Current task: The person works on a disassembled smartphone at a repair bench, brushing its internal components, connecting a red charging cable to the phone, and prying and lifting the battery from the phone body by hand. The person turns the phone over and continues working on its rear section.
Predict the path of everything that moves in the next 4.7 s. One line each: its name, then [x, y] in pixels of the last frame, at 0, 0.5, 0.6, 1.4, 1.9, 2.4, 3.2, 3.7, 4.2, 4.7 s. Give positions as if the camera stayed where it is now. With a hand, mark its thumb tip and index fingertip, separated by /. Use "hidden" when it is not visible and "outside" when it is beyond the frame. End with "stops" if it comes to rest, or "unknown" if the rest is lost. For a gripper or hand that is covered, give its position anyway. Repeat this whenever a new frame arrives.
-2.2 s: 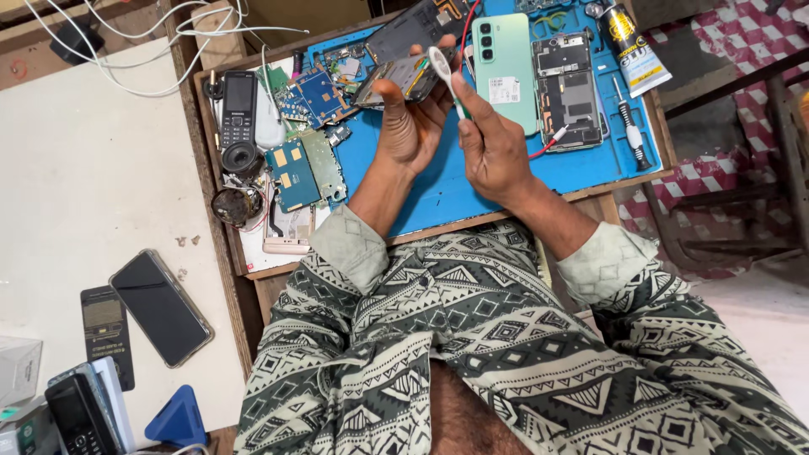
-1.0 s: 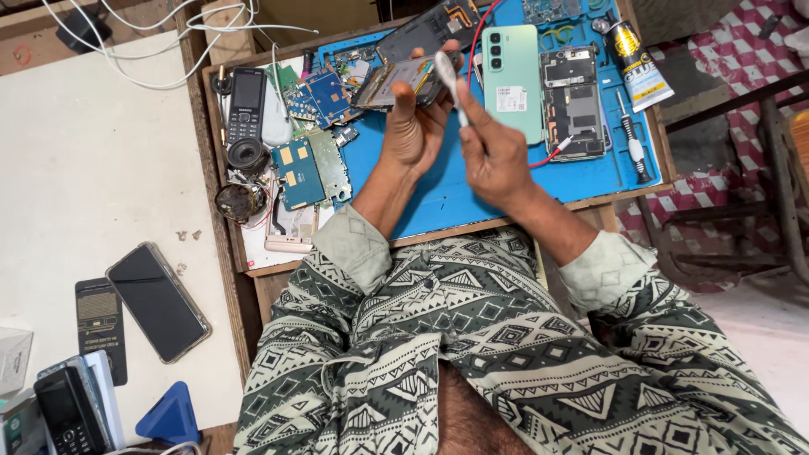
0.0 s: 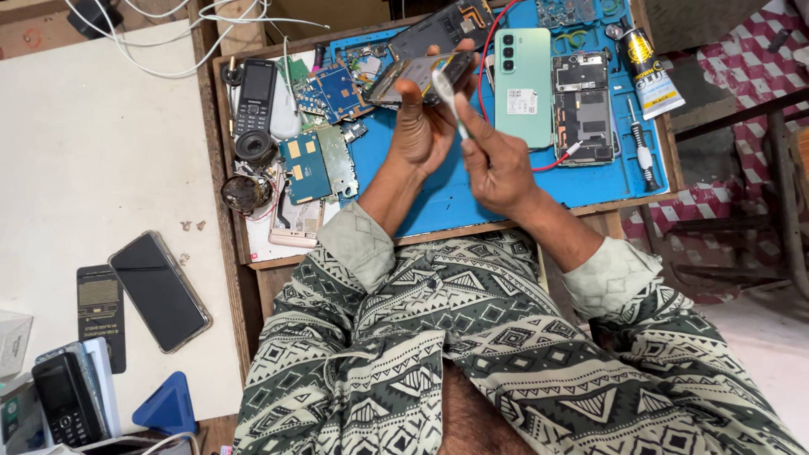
opened smartphone with exposed battery: [420, 77] [415, 75] [414, 75] [427, 86] [438, 83] [435, 84] [428, 88] [425, 88] stops
green and white toothbrush: [461, 126] [467, 110] [462, 123] [490, 117] [497, 114] [494, 115] [484, 124] [480, 124] [469, 129] [470, 122]
left hand: [401, 90]/[439, 49] [394, 82]/[437, 45] [392, 81]/[440, 43] [401, 98]/[447, 68] [411, 90]/[458, 60] [423, 90]/[458, 64] [424, 95]/[444, 65] [417, 95]/[443, 66] [409, 99]/[438, 66] [406, 92]/[440, 64]
right hand: [465, 138]/[463, 95] [468, 125]/[467, 77] [471, 136]/[467, 92] [488, 127]/[495, 88] [503, 127]/[501, 83] [492, 125]/[498, 85] [480, 136]/[486, 95] [477, 133]/[478, 94] [465, 140]/[469, 99] [465, 134]/[470, 91]

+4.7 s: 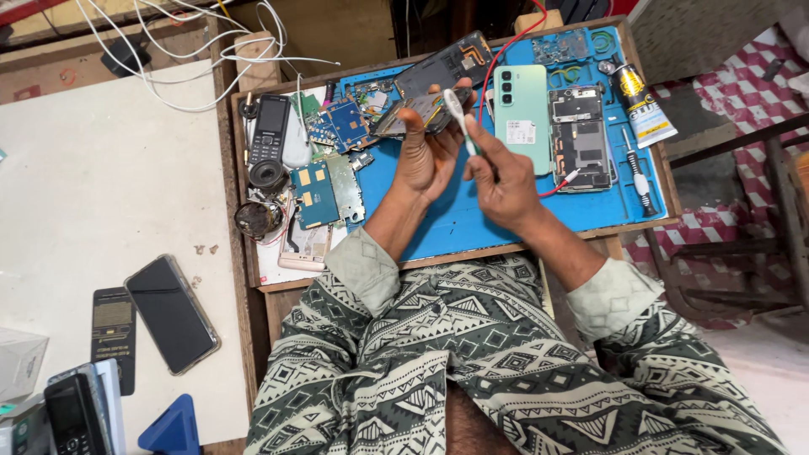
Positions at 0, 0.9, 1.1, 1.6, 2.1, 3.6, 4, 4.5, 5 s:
opened smartphone with exposed battery: [422, 111] [437, 118] [438, 121] [434, 122] [427, 122] [422, 136] [421, 134] stops
green and white toothbrush: [470, 147] [504, 148] [502, 151] [502, 152] [499, 150] [475, 149] [474, 149] [468, 147] [478, 148]
left hand: [406, 119]/[441, 90] [419, 121]/[456, 94] [419, 125]/[458, 98] [429, 131]/[452, 98] [426, 126]/[448, 95] [447, 125]/[444, 111] [444, 123]/[443, 107] stops
right hand: [466, 158]/[469, 117] [500, 157]/[505, 118] [497, 156]/[503, 119] [495, 155]/[494, 120] [491, 155]/[495, 122] [474, 154]/[478, 148] [473, 155]/[477, 148] [466, 154]/[473, 146] [469, 148]/[473, 140]

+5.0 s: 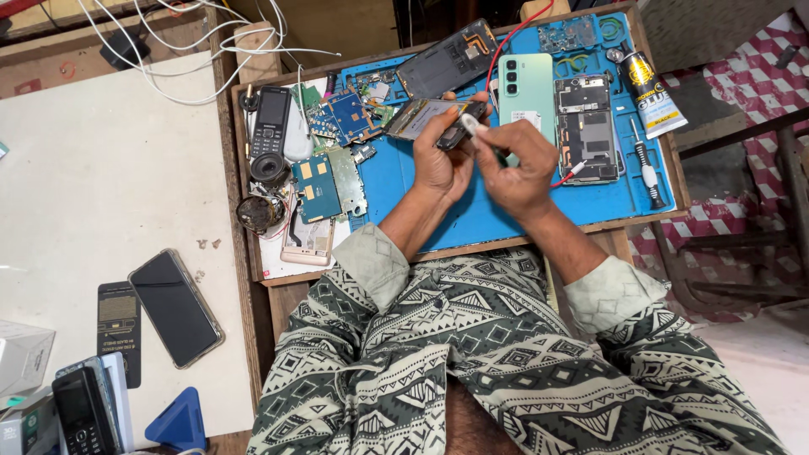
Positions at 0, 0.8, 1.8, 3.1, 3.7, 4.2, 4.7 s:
opened smartphone with exposed battery: [430, 119] [430, 119] [433, 123] [434, 132] [438, 121] [380, 111] [411, 119]
green and white toothbrush: [487, 139] [488, 131] [494, 140] [509, 159] [607, 154] [673, 206] [630, 210]
left hand: [452, 109]/[454, 94] [451, 109]/[455, 94] [448, 116]/[452, 98] [455, 128]/[455, 105] [470, 134]/[461, 102] [417, 108]/[407, 85] [420, 105]/[432, 95]
right hand: [477, 139]/[482, 131] [480, 132]/[484, 126] [479, 145]/[482, 135] [512, 161]/[511, 151] [597, 149]/[606, 129] [652, 142]/[662, 123] [598, 166]/[617, 153]

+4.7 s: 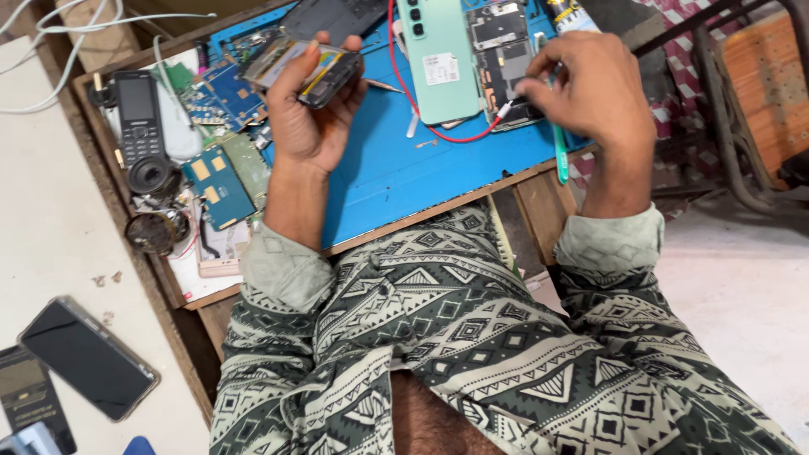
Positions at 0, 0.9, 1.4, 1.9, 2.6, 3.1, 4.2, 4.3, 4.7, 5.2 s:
opened smartphone with exposed battery: [303, 70] [307, 58] [295, 52] [306, 56] [327, 62] [311, 64] [322, 64] [323, 65] [327, 65] [316, 63]
green and white toothbrush: [557, 133] [556, 115] [554, 105] stops
red charging cable: [399, 78] [352, 98] [381, 9] [378, 13] [383, 7] [382, 8] stops
left hand: [308, 50]/[322, 35] [279, 32]/[332, 20] [312, 35]/[315, 4] [347, 51]/[332, 14] [365, 63]/[356, 26] [375, 69]/[346, 28] [362, 65]/[352, 31] [360, 61]/[353, 29] [363, 63]/[359, 32] [378, 71]/[353, 31]
right hand: [522, 90]/[539, 72] [450, 131]/[445, 111] [390, 40]/[392, 22] [407, 87]/[410, 69] [408, 99]/[413, 83] [407, 101]/[410, 88] [406, 101]/[406, 86] [403, 101]/[405, 87] [404, 101]/[405, 89] [408, 105]/[413, 91]

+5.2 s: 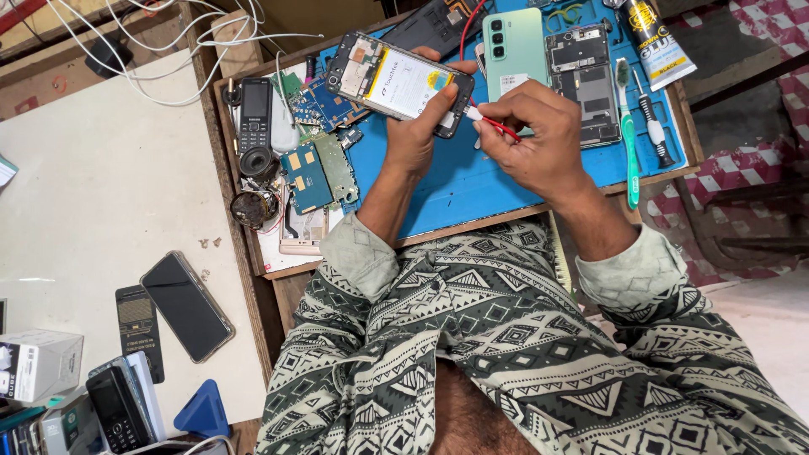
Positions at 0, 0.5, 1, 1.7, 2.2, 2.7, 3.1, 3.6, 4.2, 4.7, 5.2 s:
opened smartphone with exposed battery: [399, 82] [395, 80] [394, 81] [389, 87] [392, 87] [412, 90] [415, 89] [426, 92] stops
left hand: [454, 90]/[435, 55] [451, 89]/[434, 55] [452, 88]/[430, 53] [450, 85]/[425, 52] [444, 84]/[423, 54] [427, 78]/[441, 60] [424, 75]/[446, 61] [417, 72]/[453, 62] [374, 61]/[456, 67] [367, 65]/[456, 67] [358, 66]/[456, 74]
right hand: [479, 122]/[484, 110] [477, 121]/[479, 110] [479, 119]/[482, 106] [478, 116]/[481, 102] [476, 116]/[483, 100] [464, 122]/[473, 107] [463, 122]/[476, 108] [463, 121]/[472, 105] stops

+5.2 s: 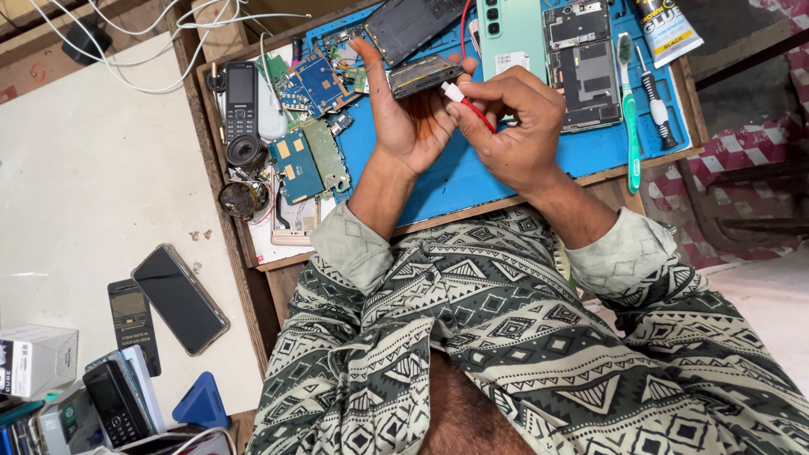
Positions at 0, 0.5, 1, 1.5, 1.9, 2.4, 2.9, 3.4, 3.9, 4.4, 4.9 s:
opened smartphone with exposed battery: [421, 76] [423, 74] [380, 62] [395, 64] [400, 64] [391, 66] [384, 66] [385, 69] [384, 69] [446, 90] [415, 83]
red charging cable: [463, 35] [464, 35] [468, 102] [500, 102] [496, 101] [499, 103] [499, 113] [499, 117] [501, 116] [521, 110] hidden
left hand: [348, 49]/[450, 58] [347, 51]/[444, 50] [400, 49]/[407, 19] [421, 54]/[442, 40] [428, 57]/[433, 37] [438, 63]/[449, 42] [437, 70]/[429, 38] [434, 71]/[428, 41] [435, 71]/[426, 40] [473, 112]/[484, 74] [418, 79]/[449, 78]
right hand: [454, 105]/[464, 89] [453, 104]/[465, 85] [510, 64]/[518, 52] [481, 99]/[483, 83] [473, 97]/[477, 81] [476, 99]/[479, 84] [471, 107]/[473, 93] [472, 110]/[475, 95] [473, 109]/[474, 97] [530, 42]/[539, 39] [494, 90]/[505, 88]

